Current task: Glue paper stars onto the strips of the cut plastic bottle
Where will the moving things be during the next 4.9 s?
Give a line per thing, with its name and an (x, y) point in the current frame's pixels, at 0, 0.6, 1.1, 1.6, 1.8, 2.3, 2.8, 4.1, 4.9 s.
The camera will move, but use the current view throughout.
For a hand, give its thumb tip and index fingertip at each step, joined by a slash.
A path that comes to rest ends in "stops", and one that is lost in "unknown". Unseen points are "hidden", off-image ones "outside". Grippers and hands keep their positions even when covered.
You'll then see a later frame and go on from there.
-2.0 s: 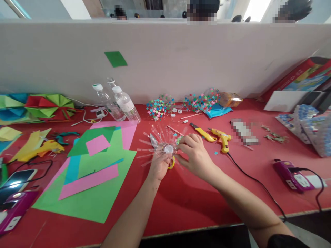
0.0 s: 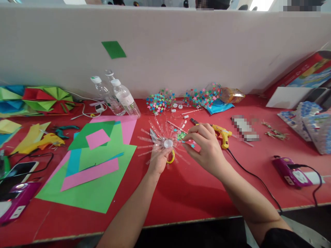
right hand: (185, 142)/(184, 143) (180, 148)/(176, 143) (178, 152)/(176, 148) (179, 150)/(177, 150) (179, 151)/(178, 151) (180, 150)/(181, 154) (180, 151)/(178, 148) (187, 144)/(183, 145) (183, 147)/(177, 146)

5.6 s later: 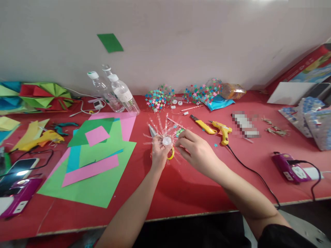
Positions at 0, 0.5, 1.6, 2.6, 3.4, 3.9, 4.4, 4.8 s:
right hand: (178, 147)/(177, 149) (178, 145)/(176, 146) (176, 146)/(173, 150) (181, 144)/(176, 139) (182, 144)/(177, 145) (176, 146)/(176, 142) (173, 147)/(175, 143) (173, 148)/(173, 147)

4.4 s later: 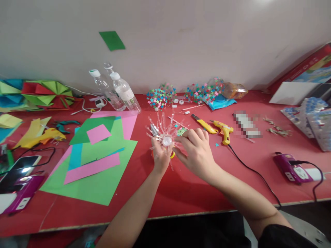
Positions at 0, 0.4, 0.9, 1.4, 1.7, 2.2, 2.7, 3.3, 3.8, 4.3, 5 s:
right hand: (175, 146)/(177, 142) (175, 147)/(174, 146) (176, 148)/(177, 154) (178, 144)/(177, 141) (181, 142)/(179, 137) (182, 140)/(183, 132) (188, 136)/(186, 131) (189, 136)/(184, 130) (180, 141)/(181, 134) (177, 146)/(178, 139) (180, 143)/(179, 142)

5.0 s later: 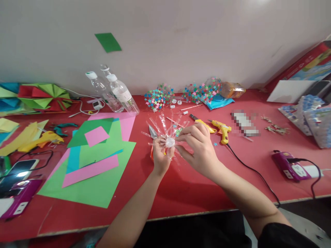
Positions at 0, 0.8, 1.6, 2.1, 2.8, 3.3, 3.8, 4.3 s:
right hand: (178, 144)/(176, 143) (179, 143)/(176, 145) (191, 133)/(189, 129) (192, 136)/(188, 135) (189, 137)/(186, 136) (188, 139)/(184, 134) (184, 141)/(181, 136) (181, 144)/(178, 146)

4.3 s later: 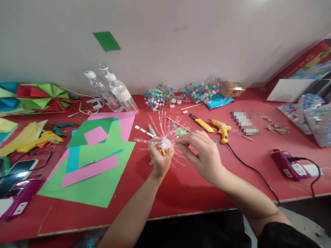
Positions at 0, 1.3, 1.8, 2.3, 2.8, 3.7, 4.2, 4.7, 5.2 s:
right hand: (181, 143)/(177, 145) (177, 146)/(173, 150) (181, 143)/(177, 146) (190, 137)/(188, 136) (183, 140)/(184, 131) (195, 130)/(189, 125) (188, 138)/(183, 135) (180, 145)/(180, 138) (181, 144)/(182, 149)

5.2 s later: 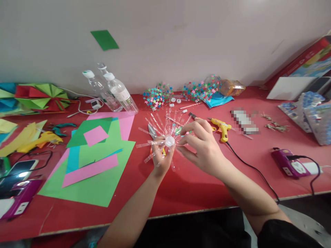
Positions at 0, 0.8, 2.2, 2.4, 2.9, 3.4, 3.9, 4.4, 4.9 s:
clear plastic bottle top cut into radiating strips: (170, 141) (169, 141) (184, 146) (183, 151) (183, 153) (173, 154) stops
left hand: (173, 145)/(165, 143) (173, 146)/(165, 143) (185, 151)/(179, 138) (180, 156)/(174, 143) (163, 159)/(160, 144) (145, 151)/(138, 140) (138, 152)/(141, 156) (142, 152)/(139, 148) (142, 151)/(140, 148)
right hand: (180, 143)/(181, 148) (181, 141)/(181, 136) (200, 144)/(197, 135) (199, 149)/(196, 139) (197, 151)/(193, 140) (184, 151)/(184, 142) (202, 134)/(199, 133) (184, 127)/(186, 122) (221, 129)/(227, 132)

